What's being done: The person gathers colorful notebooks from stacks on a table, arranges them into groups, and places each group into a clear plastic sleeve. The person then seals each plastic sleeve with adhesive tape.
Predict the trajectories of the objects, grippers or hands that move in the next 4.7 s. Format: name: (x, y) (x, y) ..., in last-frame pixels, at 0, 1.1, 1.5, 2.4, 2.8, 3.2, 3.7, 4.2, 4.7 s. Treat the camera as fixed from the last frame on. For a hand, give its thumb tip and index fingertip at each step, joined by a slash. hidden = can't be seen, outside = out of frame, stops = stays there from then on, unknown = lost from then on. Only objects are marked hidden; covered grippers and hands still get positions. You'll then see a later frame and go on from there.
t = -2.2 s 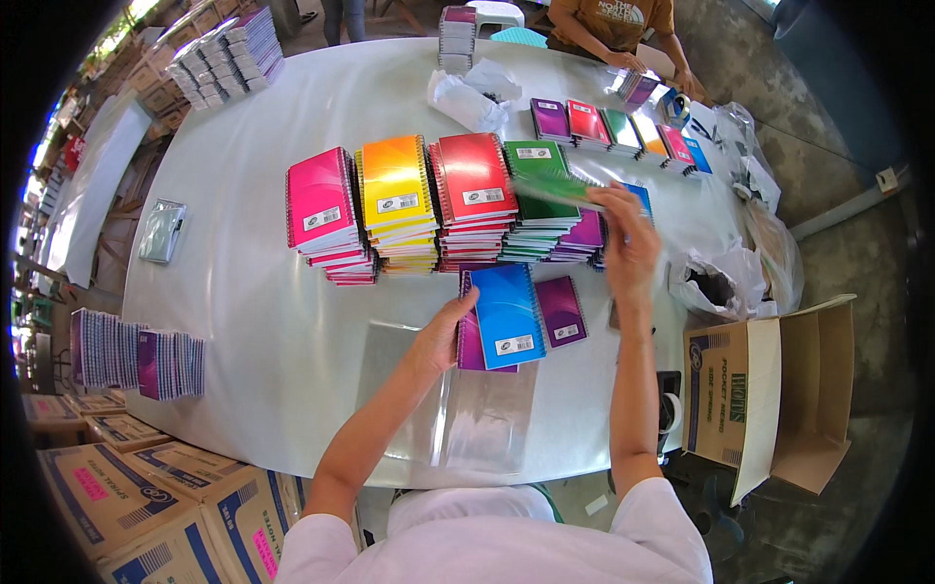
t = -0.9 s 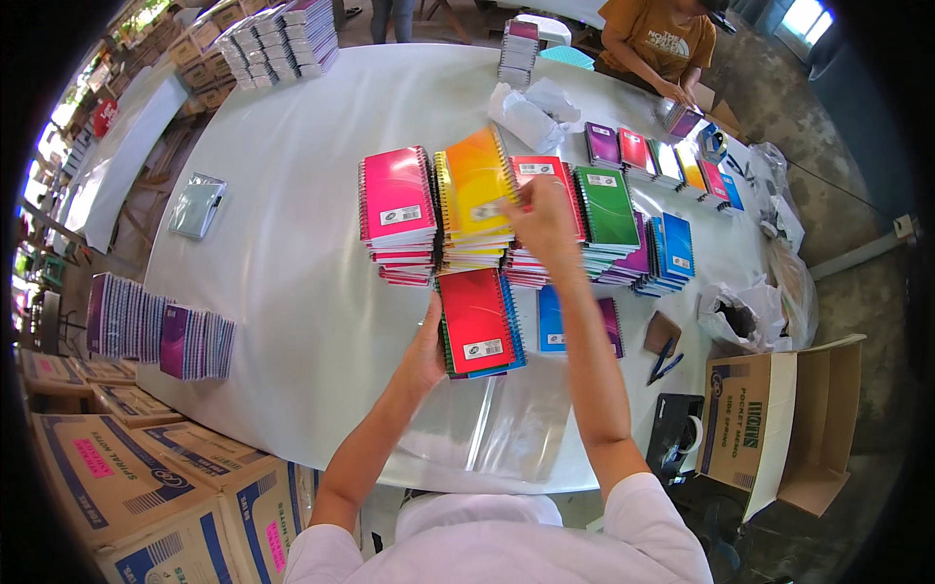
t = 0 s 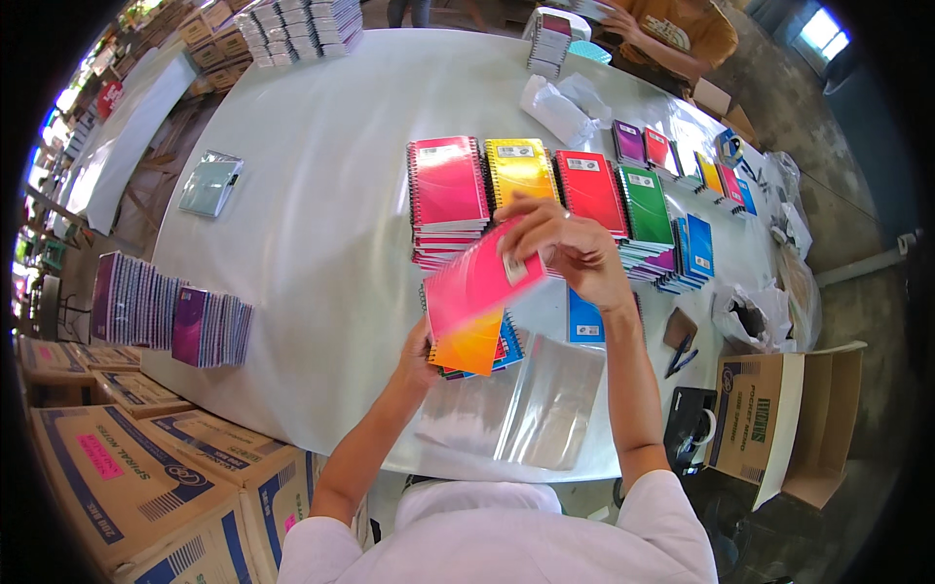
bundle of colorful spiral notebooks: (473, 336) (574, 324) (561, 329) (568, 346) (561, 343) (580, 316) (578, 310) (563, 318) (547, 309)
yellow spiral notebook: (469, 345) (554, 305) (541, 312) (536, 343) (534, 357) (552, 342) (553, 338) (533, 340) (513, 341)
pink spiral notebook: (484, 277) (584, 328) (570, 332) (571, 344) (571, 349) (587, 313) (584, 307) (557, 290) hidden
green spiral notebook: (646, 206) (646, 206) (646, 206) (646, 206) (646, 206) (651, 182) (645, 202) (584, 342) (550, 305)
left hand: (437, 304)/(465, 297) (556, 313)/(563, 304) (546, 316)/(552, 305) (554, 367)/(560, 302) (554, 356)/(556, 318) (571, 308)/(572, 298) (564, 299)/(569, 295) (538, 301)/(556, 303) (525, 303)/(534, 296)
right hand: (527, 263)/(516, 258) (658, 250)/(653, 225) (652, 250)/(645, 234) (558, 367)/(586, 328) (560, 358)/(572, 323) (647, 253)/(659, 223) (628, 244)/(642, 220) (627, 328)/(623, 324) (611, 235)/(597, 217)

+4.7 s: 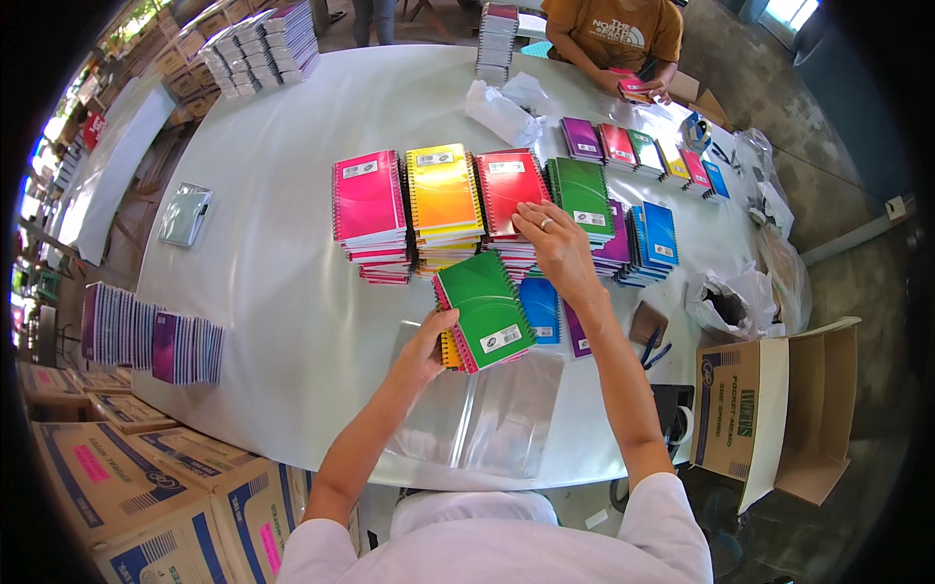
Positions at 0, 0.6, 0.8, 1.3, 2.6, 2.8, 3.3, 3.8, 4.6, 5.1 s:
bundle of colorful spiral notebooks: (482, 314) (492, 334) (519, 342) (510, 347) (519, 364) (520, 363) (520, 362) (516, 356) (544, 360) (520, 378)
green spiral notebook: (485, 310) (468, 288) hidden hidden hidden hidden hidden hidden hidden hidden
red spiral notebook: (513, 191) (500, 339) (531, 362) hidden hidden hidden hidden (520, 369) (549, 358) (495, 369)
blue spiral notebook: (659, 235) (659, 235) (659, 235) (659, 235) (659, 235) (659, 235) (659, 235) (659, 235) (679, 243) (525, 377)
left hand: (454, 310)/(471, 302) (461, 335)/(486, 311) (509, 383)/(515, 311) (511, 359)/(487, 299) (482, 364)/(495, 337) (494, 348)/(502, 328) (494, 360)/(500, 320) (496, 383)/(497, 315) (528, 346)/(527, 323) (500, 372)/(497, 332)
right hand: (539, 231)/(520, 214) (523, 348)/(560, 288) (523, 373)/(533, 320) (499, 375)/(519, 328) (527, 386)/(530, 345) (517, 386)/(529, 342) (514, 385)/(530, 342) (519, 375)/(532, 333) (699, 249)/(705, 238) (538, 406)/(567, 378)

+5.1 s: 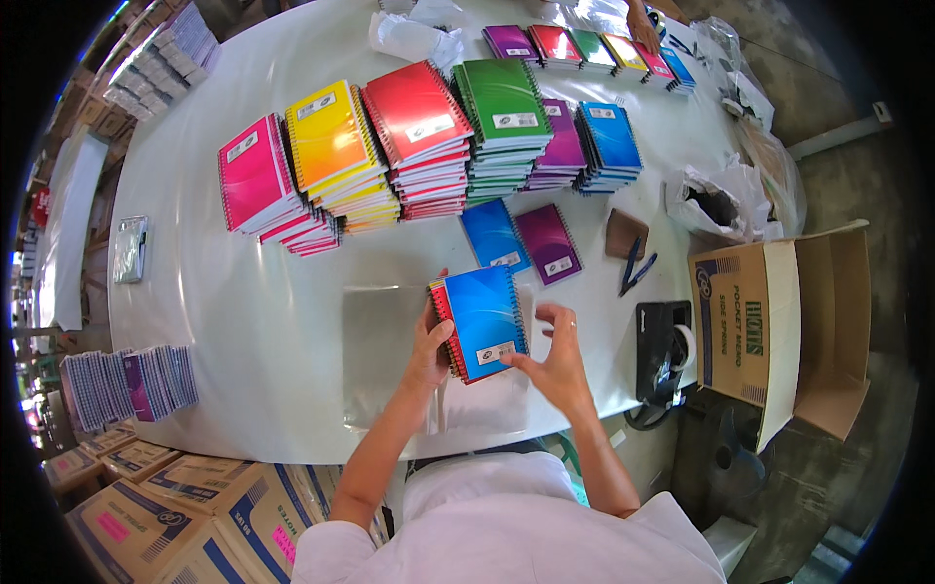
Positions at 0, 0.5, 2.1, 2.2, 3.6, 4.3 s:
bundle of colorful spiral notebooks: (481, 324) (431, 386) (437, 383) (436, 383) (446, 370) (446, 366)
yellow spiral notebook: hidden hidden hidden hidden (416, 354) (351, 356)
blue spiral notebook: (486, 321) hidden hidden hidden (489, 359) (482, 352)
left hand: (450, 324)/(448, 274) (425, 399)/(404, 320) (426, 393)/(424, 330) (428, 393)/(423, 330) (404, 356)/(383, 320) (329, 364)/(299, 330)
right hand: (507, 352)/(536, 315) (439, 397)/(456, 347) (445, 388)/(457, 344) (444, 390)/(457, 344) (489, 366)/(496, 349) (479, 360)/(489, 346)

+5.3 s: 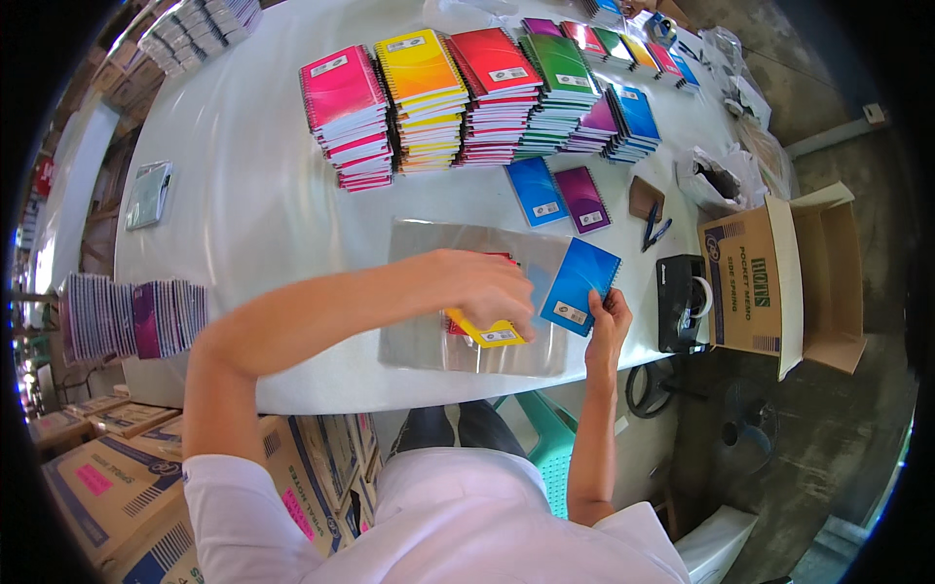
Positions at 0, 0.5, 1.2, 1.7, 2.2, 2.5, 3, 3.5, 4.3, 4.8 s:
bundle of colorful spiral notebooks: (482, 314) (481, 297) (477, 310) (485, 314) (488, 308) (489, 318) (478, 291) stops
blue spiral notebook: (580, 286) (479, 313) (481, 337) hidden hidden hidden (477, 291) stops
left hand: (483, 313)/(523, 336) (460, 272)/(444, 229) (471, 334)/(444, 258) (481, 333)/(454, 260) (466, 329)/(462, 276) (462, 333)/(459, 285) (464, 294)/(460, 280) (429, 306)/(435, 283) (424, 316)/(429, 293) (474, 298)/(448, 260)
right hand: (592, 294)/(592, 291) (495, 280)/(487, 259) (480, 346)/(497, 294) (484, 338)/(505, 286) (485, 328)/(508, 281) (487, 334)/(503, 291) (480, 297)/(500, 294) (551, 313)/(571, 310) (565, 318)/(571, 315) (477, 341)/(472, 335)

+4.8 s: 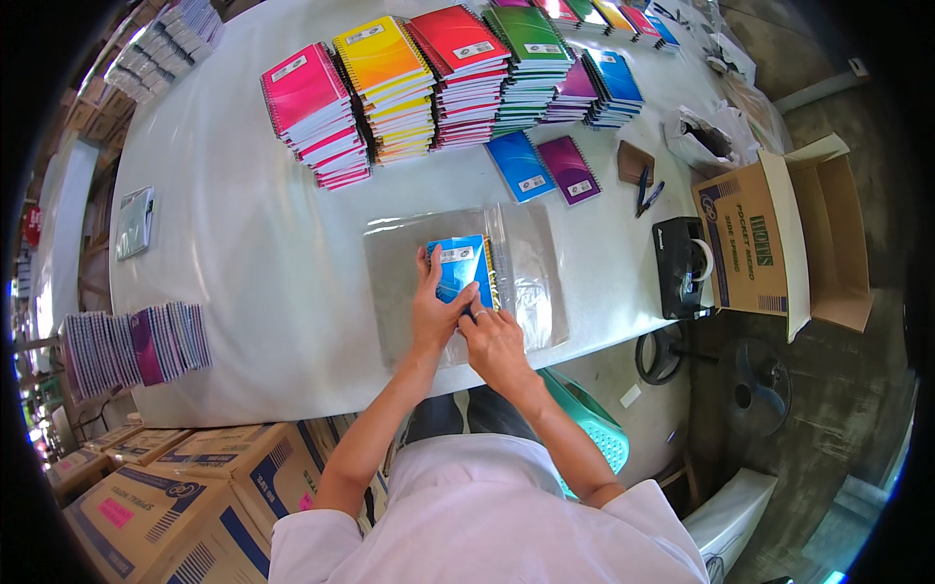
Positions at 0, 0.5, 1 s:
left hand: (468, 282)/(437, 246) (437, 288)/(406, 257) (403, 330)/(376, 297)

